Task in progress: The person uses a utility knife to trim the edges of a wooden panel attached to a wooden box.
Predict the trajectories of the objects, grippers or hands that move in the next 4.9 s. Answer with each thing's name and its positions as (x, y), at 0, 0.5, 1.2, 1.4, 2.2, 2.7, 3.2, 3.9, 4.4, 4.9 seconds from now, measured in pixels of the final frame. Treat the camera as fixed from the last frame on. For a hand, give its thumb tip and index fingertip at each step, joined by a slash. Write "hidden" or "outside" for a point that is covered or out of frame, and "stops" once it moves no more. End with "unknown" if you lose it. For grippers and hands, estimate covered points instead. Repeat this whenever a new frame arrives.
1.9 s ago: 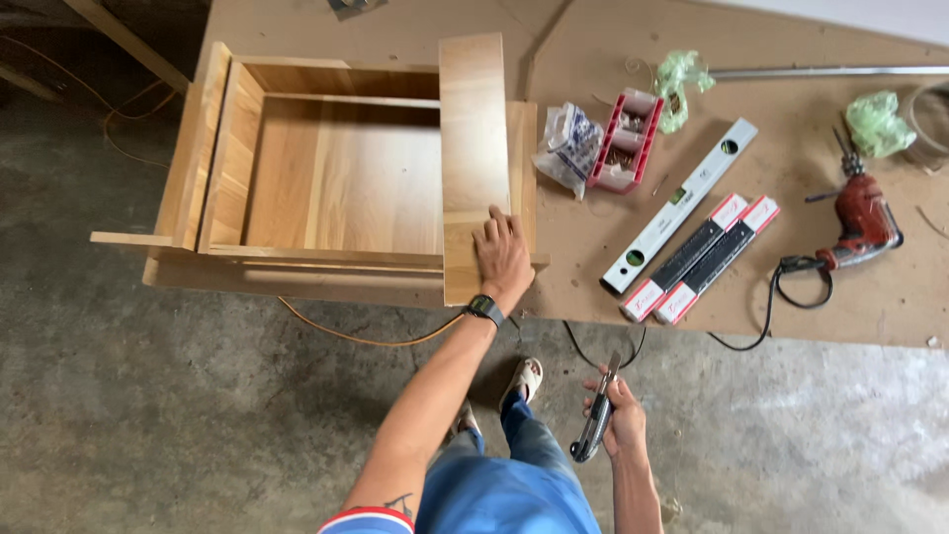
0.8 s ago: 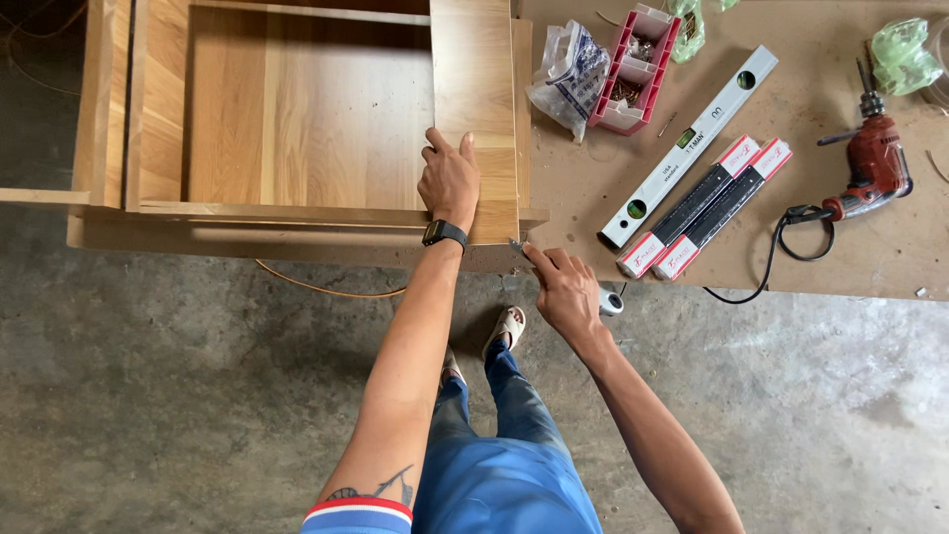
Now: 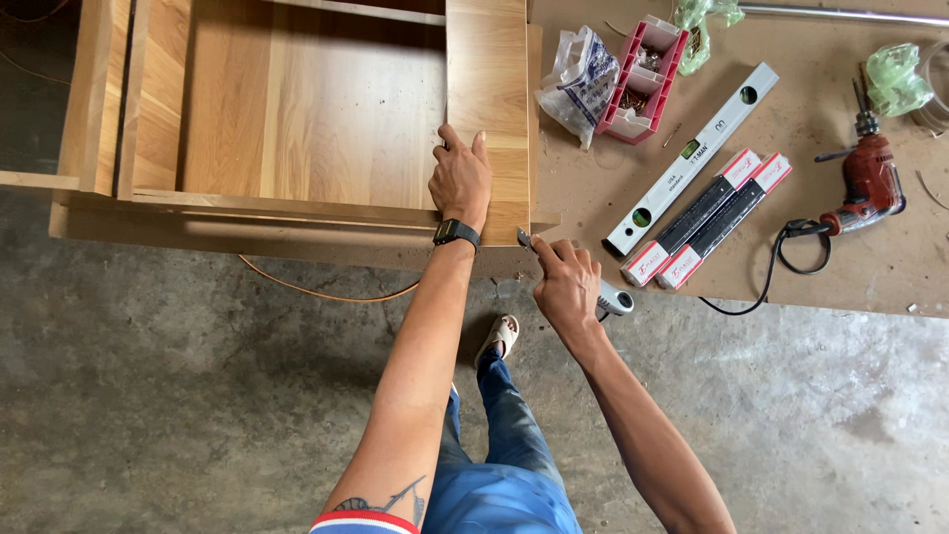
utility knife: (575, 274) (569, 284) (540, 300) (534, 304) (515, 306) (521, 305) (528, 301) (553, 285) (565, 269) (569, 271)
narrow wooden panel: (488, 95) (488, 88) (483, 75) (485, 71) (481, 66) (482, 65) (488, 69) (489, 74) (488, 91) (490, 87)
left hand: (480, 136)/(447, 134) (480, 132)/(447, 130) (492, 133)/(493, 86) (520, 173)/(538, 154) (524, 178)/(528, 175) (523, 178)/(529, 176) (523, 183)/(528, 178) (515, 160)/(534, 135) (489, 150)/(446, 116) (490, 149)/(448, 114)
right hand: (544, 260)/(533, 244) (539, 267)/(532, 252) (522, 278)/(524, 260) (515, 280)/(520, 260) (509, 275)/(517, 260) (513, 274)/(523, 258) (515, 270)/(521, 258) (524, 266)/(523, 253) (531, 257)/(528, 245) (533, 259)/(528, 249)

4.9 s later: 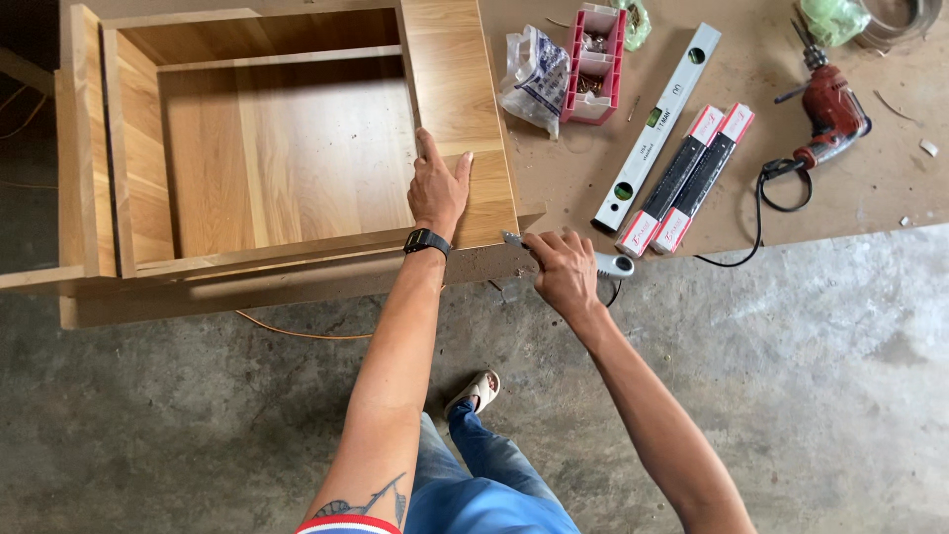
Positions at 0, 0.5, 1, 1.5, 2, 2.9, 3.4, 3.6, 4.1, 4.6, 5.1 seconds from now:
utility knife: (568, 255) (565, 248) (566, 245) (568, 247) (565, 237) (562, 229) (562, 232) (578, 238) (600, 269) (571, 236) (566, 229)
left hand: (468, 156)/(421, 132) (469, 155)/(424, 130) (471, 153)/(426, 128) (471, 153)/(426, 128) (471, 154)/(426, 128) (471, 154)/(428, 128) (470, 154)/(428, 127) (469, 154)/(428, 128) (465, 156)/(420, 125) (442, 171)/(432, 183) (437, 173)/(431, 187)
right hand: (531, 251)/(525, 242) (530, 244)/(523, 235) (535, 245)/(524, 237) (535, 245)/(525, 240) (529, 236)/(520, 227) (528, 228)/(519, 220) (529, 228)/(522, 218) (574, 209)/(568, 184) (609, 241)/(572, 241) (562, 227)/(563, 243) (540, 238)/(567, 236)

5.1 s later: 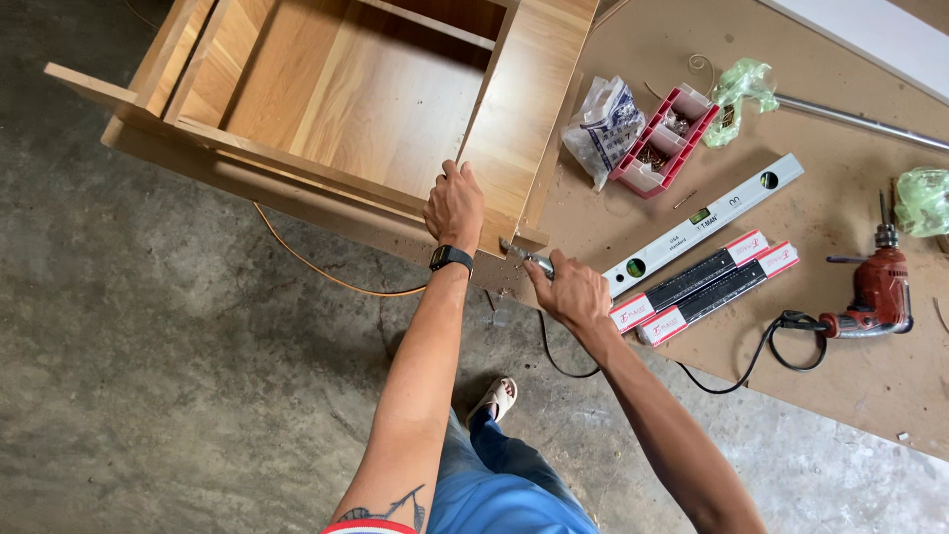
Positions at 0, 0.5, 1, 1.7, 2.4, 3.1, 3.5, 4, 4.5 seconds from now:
utility knife: (555, 271) (552, 273) (557, 261) (554, 254) (560, 250) (564, 274) (549, 324) (571, 294) (564, 259)
right hand: (526, 268)/(554, 279) (524, 270)/(550, 279) (528, 257)/(556, 268) (526, 253)/(553, 259) (537, 256)/(544, 223) (561, 237)/(552, 222) (548, 291)/(536, 271) (539, 271)/(539, 248) (542, 257)/(522, 238)

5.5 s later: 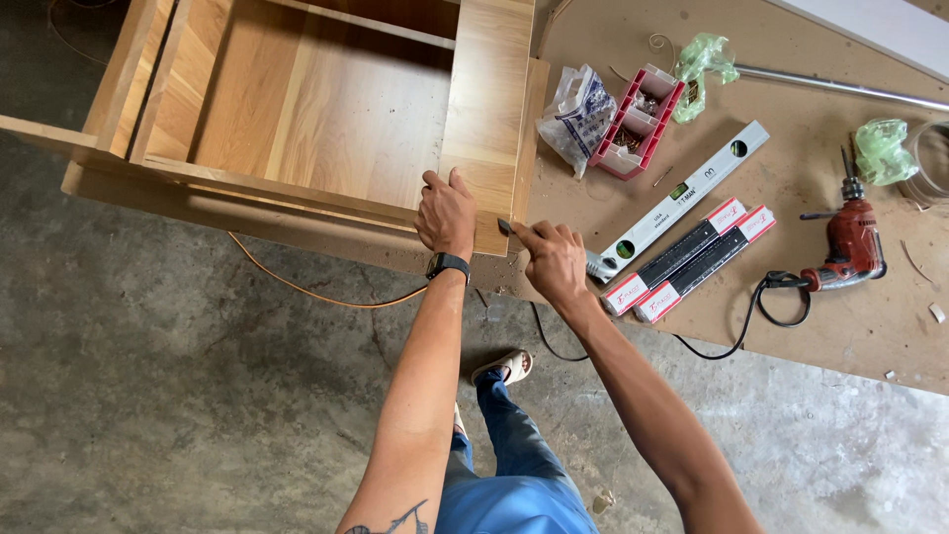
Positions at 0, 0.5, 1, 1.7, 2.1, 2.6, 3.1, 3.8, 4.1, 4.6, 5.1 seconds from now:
utility knife: (558, 249) (559, 235) (559, 224) (557, 219) (558, 209) (561, 195) (559, 185) (561, 180) (562, 173) (561, 181) (562, 163)
right hand: (538, 247)/(514, 230) (541, 233)/(516, 214) (539, 222)/(515, 205) (540, 216)/(515, 198) (537, 204)/(515, 189) (539, 191)/(517, 178) (534, 178)/(517, 166) (536, 172)/(519, 158) (534, 165)/(518, 153) (538, 177)/(517, 158) (536, 155)/(520, 142)

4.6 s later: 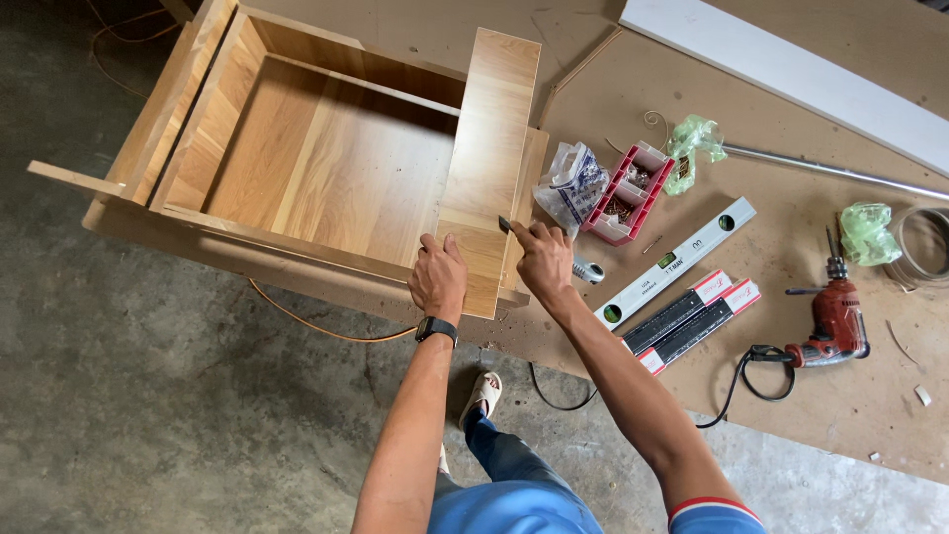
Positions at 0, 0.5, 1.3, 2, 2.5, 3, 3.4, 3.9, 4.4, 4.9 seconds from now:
utility knife: (552, 251) (554, 233) (556, 212) (557, 209) (557, 204) (558, 176) (561, 184) (562, 176) (561, 175) (564, 151)
right hand: (530, 245)/(511, 226) (530, 224)/(516, 210) (531, 201)/(517, 188) (529, 200)/(517, 190) (530, 196)/(517, 185) (533, 169)/(521, 158) (535, 175)/(523, 162) (540, 172)/(523, 157) (540, 171)/(523, 157) (543, 146)/(529, 134)

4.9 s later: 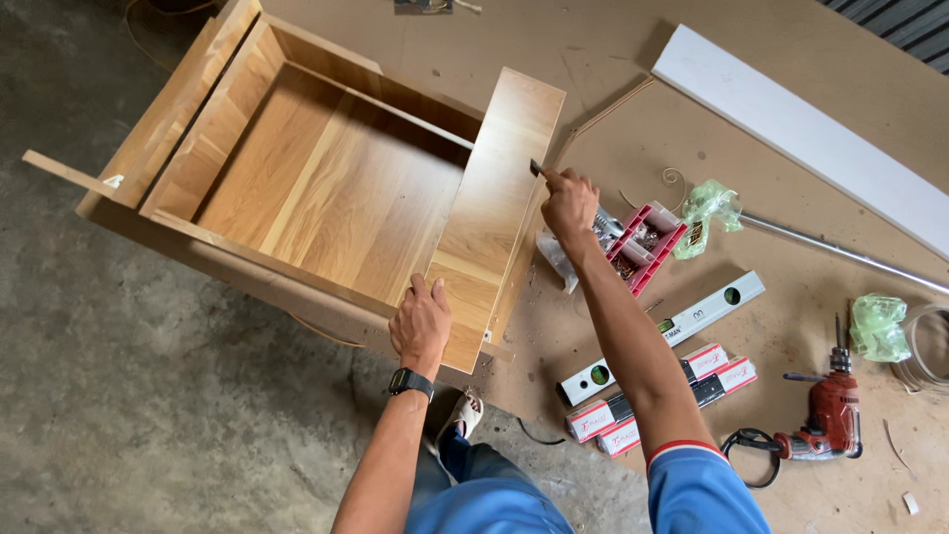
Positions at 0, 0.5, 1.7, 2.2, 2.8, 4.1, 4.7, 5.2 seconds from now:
utility knife: (575, 202) (567, 226) (565, 450) (507, 494) (498, 429) (462, 417) stops
narrow wooden panel: (488, 220) (487, 215) (486, 202) (486, 202) (492, 214) (492, 205) stops
left hand: (438, 283)/(423, 287) (439, 281)/(422, 277) (499, 457)/(516, 427) (456, 402)/(459, 389) (477, 312)/(434, 284) (457, 307)/(442, 262) (453, 311)/(441, 279) (453, 309)/(442, 279)
right hand: (554, 193)/(542, 178) (548, 211)/(533, 199) (570, 418)/(549, 406) (520, 473)/(520, 446) (481, 415)/(487, 384) (459, 385)/(469, 371) (467, 384)/(478, 374) (465, 386)/(477, 375)

